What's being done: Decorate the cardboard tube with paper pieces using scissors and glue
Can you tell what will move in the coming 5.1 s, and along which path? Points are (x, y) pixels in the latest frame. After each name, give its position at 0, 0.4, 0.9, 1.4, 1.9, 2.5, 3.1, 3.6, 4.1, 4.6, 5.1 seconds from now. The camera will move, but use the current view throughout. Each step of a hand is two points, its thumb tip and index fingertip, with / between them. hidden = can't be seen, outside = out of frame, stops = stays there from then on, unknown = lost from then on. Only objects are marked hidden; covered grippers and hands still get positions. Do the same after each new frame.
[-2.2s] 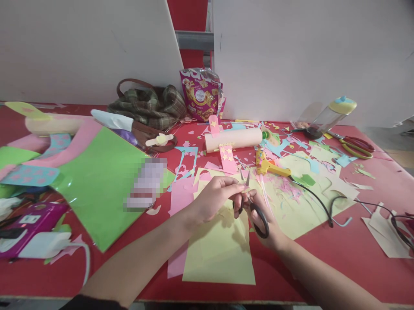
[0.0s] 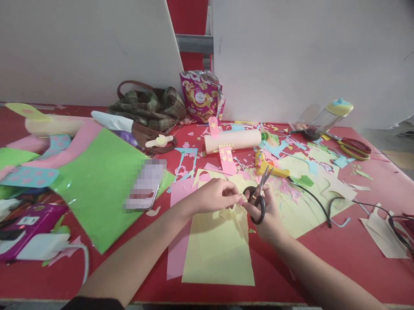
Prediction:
black-handled scissors: (258, 194) (258, 192) (240, 206) (238, 207) (239, 207) (239, 208) (238, 208) (238, 208) (240, 205) (242, 203) (245, 202)
tiny paper cutout: (242, 199) (241, 199) (227, 178) (230, 184) (231, 184) (230, 185) (228, 183) (228, 183) (233, 183) (237, 184) (240, 184)
left hand: (242, 198)/(239, 205) (242, 198)/(236, 209) (228, 182)/(219, 194) (229, 188)/(222, 200) (230, 187)/(222, 200) (229, 188)/(223, 198) (227, 188)/(219, 201) (229, 189)/(223, 200) (234, 187)/(227, 201) (239, 186)/(234, 200) (241, 188)/(235, 200)
right hand: (244, 202)/(256, 195) (245, 201)/(255, 195) (248, 218)/(243, 212) (248, 220)/(241, 214) (249, 220)/(243, 214) (246, 218)/(241, 213) (243, 219)/(241, 214) (242, 219)/(241, 214) (245, 215)/(243, 211) (247, 211)/(244, 210) (246, 209)/(245, 208)

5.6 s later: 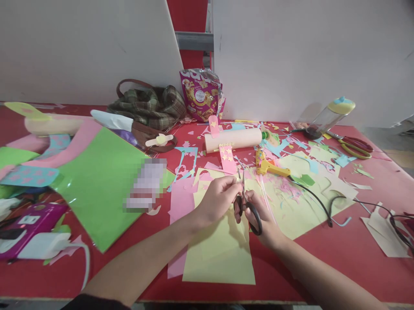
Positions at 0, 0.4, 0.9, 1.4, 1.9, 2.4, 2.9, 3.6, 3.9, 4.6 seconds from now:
black-handled scissors: (245, 201) (245, 200) (250, 198) (260, 192) (261, 191) (246, 196) (240, 203) stops
tiny paper cutout: (241, 183) (242, 182) (244, 186) (245, 200) (246, 195) (235, 181) stops
left hand: (243, 186)/(239, 199) (245, 185)/(240, 198) (244, 184)/(236, 198) (245, 204)/(237, 213) (246, 196)/(241, 205) (236, 183)/(229, 195) (233, 183)/(228, 193) (235, 183)/(232, 194) (236, 183)/(230, 193) (234, 184)/(226, 194)
right hand: (245, 208)/(246, 208) (245, 208)/(246, 208) (251, 206)/(250, 203) (246, 201)/(258, 195) (247, 198)/(259, 195) (243, 206)/(249, 201) (248, 219)/(243, 210) (250, 217)/(242, 210) (249, 216)/(242, 211) (246, 214)/(244, 212)

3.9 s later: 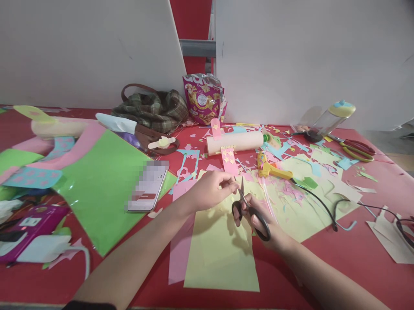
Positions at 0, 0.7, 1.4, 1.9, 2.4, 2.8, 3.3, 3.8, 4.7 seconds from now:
black-handled scissors: (245, 206) (244, 207) (244, 207) (245, 206) (246, 206) (247, 204) (248, 204) (247, 203) (262, 193)
tiny paper cutout: (239, 184) (236, 182) (236, 183) (238, 184) (240, 185) (243, 185) (244, 184) (244, 185) (248, 202)
left hand: (239, 185)/(233, 195) (237, 186)/(229, 196) (237, 187)/(230, 198) (239, 186)/(235, 198) (241, 187)/(237, 198) (243, 185)/(242, 198) (246, 185)/(238, 199) (247, 185)/(240, 200) (247, 203)/(237, 212)
right hand: (253, 218)/(246, 213) (250, 217)/(248, 215) (250, 217)/(248, 214) (249, 215)/(247, 214) (251, 215)/(246, 213) (252, 212)/(248, 211) (250, 210)/(249, 210) (249, 210)/(250, 209) (249, 200)/(260, 197)

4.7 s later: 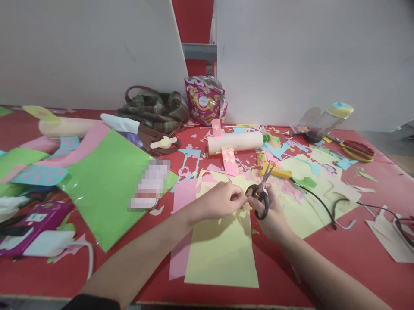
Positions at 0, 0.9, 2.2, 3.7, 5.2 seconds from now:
black-handled scissors: (261, 190) (253, 197) (248, 200) (235, 212) (232, 212)
tiny paper cutout: (247, 199) (239, 205) (236, 208) (222, 187) (222, 191)
left hand: (246, 200)/(236, 209) (238, 207)/(233, 212) (237, 211)/(230, 220) (221, 187)/(220, 196) (222, 191)/(223, 202)
right hand: (248, 197)/(259, 195) (240, 207)/(252, 199) (236, 212)/(248, 201) (237, 228)/(238, 216) (235, 223)/(235, 217)

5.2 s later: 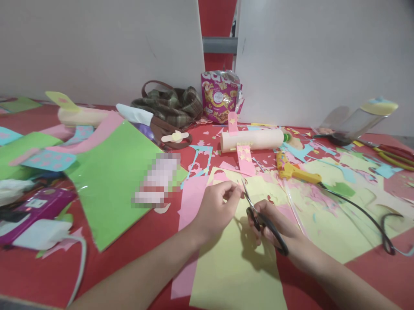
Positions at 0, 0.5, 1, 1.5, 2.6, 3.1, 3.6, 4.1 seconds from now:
tiny paper cutout: (242, 189) (242, 190) (243, 189) (243, 189) (243, 190) (243, 190) (244, 192) (247, 199)
left hand: (242, 188)/(243, 202) (243, 189)/(245, 201) (242, 188)/(245, 201) (242, 188)/(245, 201) (243, 189)/(245, 202) (243, 189)/(245, 201) (243, 192)/(244, 205) (247, 195)/(242, 213)
right hand: (264, 229)/(259, 222) (265, 229)/(260, 220) (262, 228)/(260, 223) (263, 227)/(260, 222) (264, 223)/(262, 224) (263, 222)/(261, 223) (261, 225)/(260, 225) (259, 226)/(257, 234)

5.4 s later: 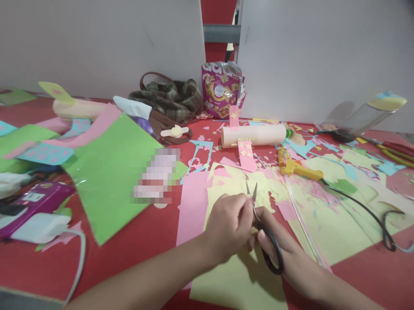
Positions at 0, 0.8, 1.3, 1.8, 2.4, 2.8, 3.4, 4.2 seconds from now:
black-handled scissors: (257, 221) (258, 221) (281, 196) stops
tiny paper cutout: (252, 201) (245, 190) (262, 209) stops
left hand: (248, 201)/(243, 221) (242, 190)/(239, 209) (260, 215)/(247, 229) (261, 210)/(248, 225) (262, 211)/(250, 228) (257, 210)/(256, 229) (260, 210)/(256, 226) (259, 210)/(259, 224)
right hand: (254, 231)/(252, 235) (260, 233)/(257, 229) (263, 212)/(280, 203) (263, 213)/(279, 202) (264, 212)/(280, 204) (265, 209)/(282, 203) (266, 210)/(284, 202) (263, 214)/(283, 202)

